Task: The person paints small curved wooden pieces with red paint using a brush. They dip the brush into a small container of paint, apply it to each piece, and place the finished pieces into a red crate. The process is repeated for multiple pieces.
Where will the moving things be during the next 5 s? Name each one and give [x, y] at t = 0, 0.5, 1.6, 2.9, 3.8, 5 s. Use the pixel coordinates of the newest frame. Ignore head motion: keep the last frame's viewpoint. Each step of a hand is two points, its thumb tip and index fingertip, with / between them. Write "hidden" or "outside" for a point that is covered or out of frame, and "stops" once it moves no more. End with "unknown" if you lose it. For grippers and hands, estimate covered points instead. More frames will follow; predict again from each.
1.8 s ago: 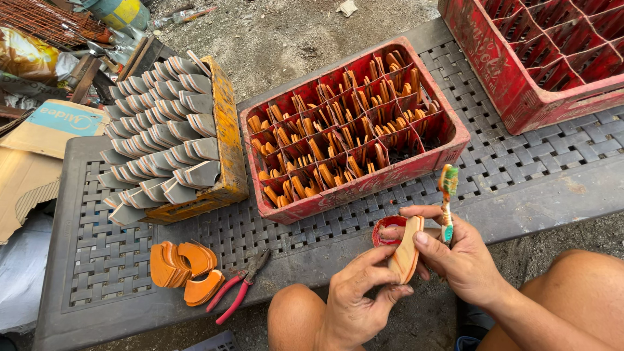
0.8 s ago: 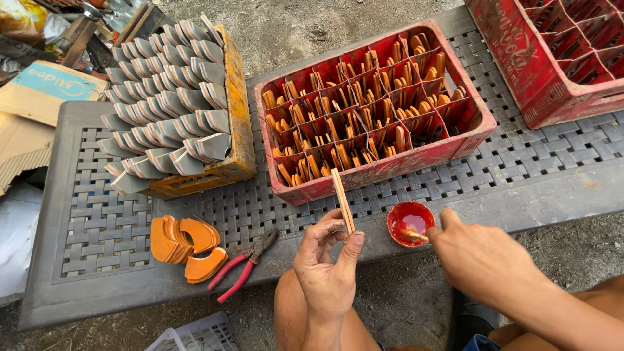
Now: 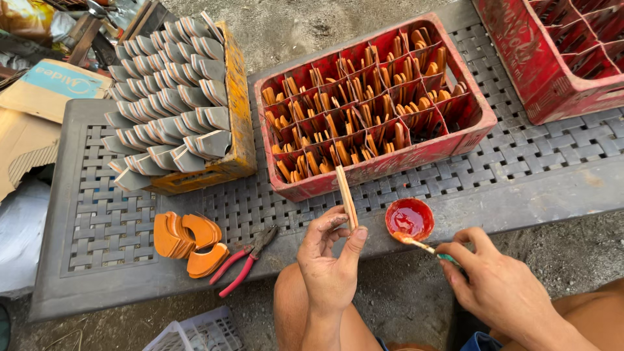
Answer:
green and white toothbrush: [429, 250] [453, 233] [441, 202] [431, 235] [463, 192] [459, 259]
bunch of pale curved wooden pieces: [347, 198] [338, 202] [378, 217] [389, 215] [401, 223] [413, 245]
left hand: [363, 233]/[347, 222] [340, 228]/[330, 208] [364, 243]/[365, 214] [396, 243]/[365, 216] [396, 249]/[378, 225] [402, 261]/[376, 205]
right hand: [441, 269]/[441, 250] [502, 241]/[482, 235] [437, 213]/[440, 201] [442, 236]/[445, 222] [464, 204]/[472, 195] [461, 257]/[427, 208]

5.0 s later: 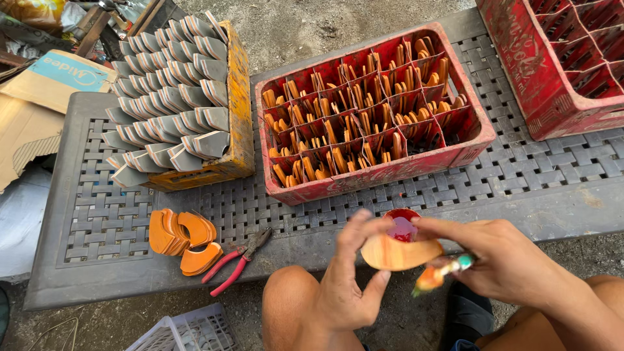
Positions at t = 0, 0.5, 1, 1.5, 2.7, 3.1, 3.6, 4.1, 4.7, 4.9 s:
green and white toothbrush: [446, 270] [474, 254] [433, 221] [421, 241] [438, 204] [469, 191] [473, 199] [443, 213] [403, 232] [416, 243]
bunch of pale curved wooden pieces: [400, 253] [384, 239] [380, 243] [400, 255] [394, 255] [393, 248] [411, 246] [405, 240] [346, 217] [346, 217]
left hand: [388, 270]/[363, 213] [381, 273]/[393, 225] [364, 253]/[397, 246] [383, 267]/[415, 258] [381, 271]/[411, 259] [393, 271]/[406, 249] [419, 277]/[401, 231] [410, 267]/[399, 242] [353, 239]/[337, 220] [351, 238]/[334, 220]
right hand: [448, 268]/[416, 217] [411, 277]/[414, 234] [443, 237]/[445, 226] [431, 242]/[438, 234] [440, 220]/[453, 210] [439, 231]/[452, 172] [420, 245]/[408, 214] [422, 249]/[415, 190] [426, 246]/[427, 230] [434, 252]/[439, 236]

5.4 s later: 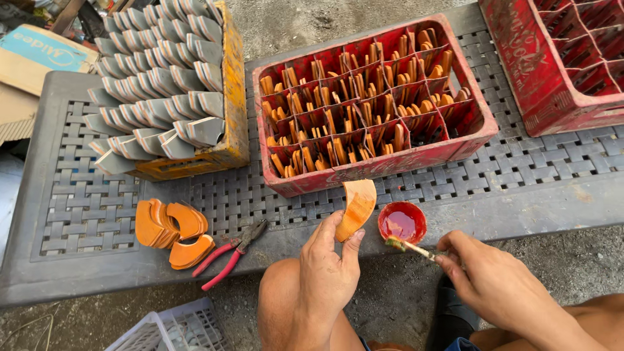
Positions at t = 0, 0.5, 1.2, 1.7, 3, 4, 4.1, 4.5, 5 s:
green and white toothbrush: [419, 251] [461, 228] [452, 206] [450, 199] [491, 166] [505, 252] [513, 255] [508, 231] [481, 210]
bunch of pale curved wooden pieces: [357, 209] [388, 220] [399, 224] [393, 221] [401, 225] [388, 226] [390, 232] [390, 249] [374, 236]
left hand: [359, 232]/[344, 214] [379, 244]/[370, 218] [382, 250]/[378, 222] [377, 247]/[371, 220] [386, 251]/[377, 227] [385, 273]/[400, 216] [379, 261]/[394, 216] [370, 269]/[382, 229] [359, 249]/[366, 218]
right hand: [437, 264]/[444, 251] [483, 249]/[470, 233] [461, 222]/[459, 205] [463, 223]/[461, 204] [477, 202]/[501, 165] [428, 254]/[426, 229] [433, 256]/[430, 229] [441, 262]/[435, 236] [415, 232]/[405, 212]

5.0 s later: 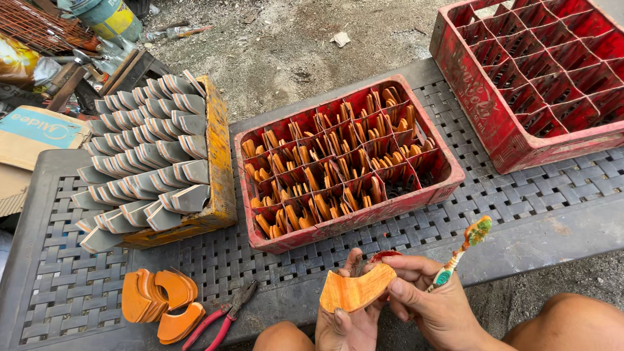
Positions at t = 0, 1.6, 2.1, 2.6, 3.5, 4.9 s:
green and white toothbrush: [456, 256] [378, 178] [376, 165] [380, 156] [166, 276] [302, 260]
right hand: [396, 283]/[385, 261] [389, 199]/[390, 186] [396, 193]/[394, 177] [371, 193]/[370, 176] [173, 302]/[188, 288] [297, 304]/[284, 295]

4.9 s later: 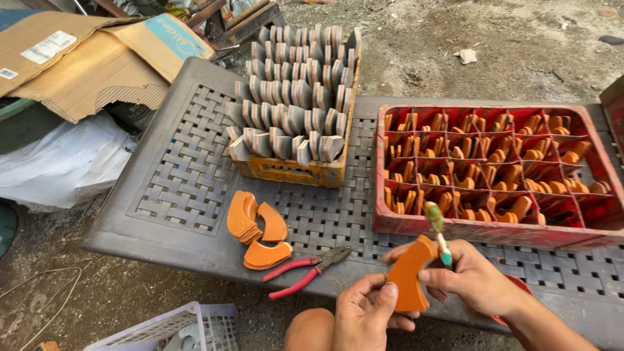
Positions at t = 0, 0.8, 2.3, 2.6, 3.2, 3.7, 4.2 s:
green and white toothbrush: [440, 235] [508, 236] [518, 301] [525, 300] [514, 330] outside [568, 284]
bunch of orange curved wooden pieces: [410, 274] [461, 251] [450, 230] [448, 230] [446, 231] [479, 249] [503, 269]
left hand: [393, 283]/[403, 281] [461, 270]/[449, 265] [465, 267]/[447, 250] [464, 267]/[446, 251] [460, 265]/[443, 245] [471, 270]/[464, 247] [488, 289]/[483, 264]
right hand: [426, 273]/[405, 262] [480, 258]/[472, 231] [543, 320]/[547, 316] [552, 322]/[553, 312] [531, 348]/[538, 335] outside [567, 295]/[562, 274]

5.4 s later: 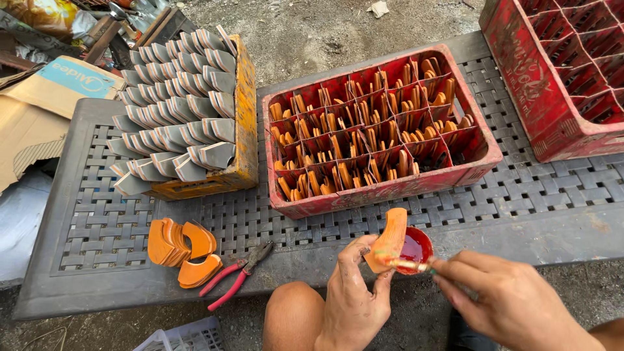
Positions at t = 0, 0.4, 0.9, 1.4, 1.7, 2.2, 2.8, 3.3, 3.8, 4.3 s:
green and white toothbrush: [409, 264] [420, 263] [451, 206] [414, 262] [420, 262] [444, 288] [448, 291] [427, 249] [445, 252] [447, 216]
bunch of orange curved wooden pieces: [388, 241] [390, 241] [395, 246] [388, 241] [389, 243] [412, 281] [392, 253] [410, 271] [418, 279] [403, 267]
left hand: [393, 272]/[366, 240] [392, 272]/[368, 245] [385, 277]/[370, 245] [390, 274]/[357, 234] [391, 274]/[357, 234] [398, 304]/[393, 240] [395, 273]/[402, 243] [398, 287]/[427, 276] [406, 302]/[437, 291] [394, 289]/[423, 279]
right hand: [444, 281]/[438, 262] [449, 270]/[445, 250] [472, 236]/[473, 219] [444, 275]/[437, 256] [448, 267]/[442, 246] [455, 287]/[420, 233] [429, 293]/[432, 236] [462, 258]/[464, 253] [462, 259]/[458, 246] [468, 245]/[468, 235]

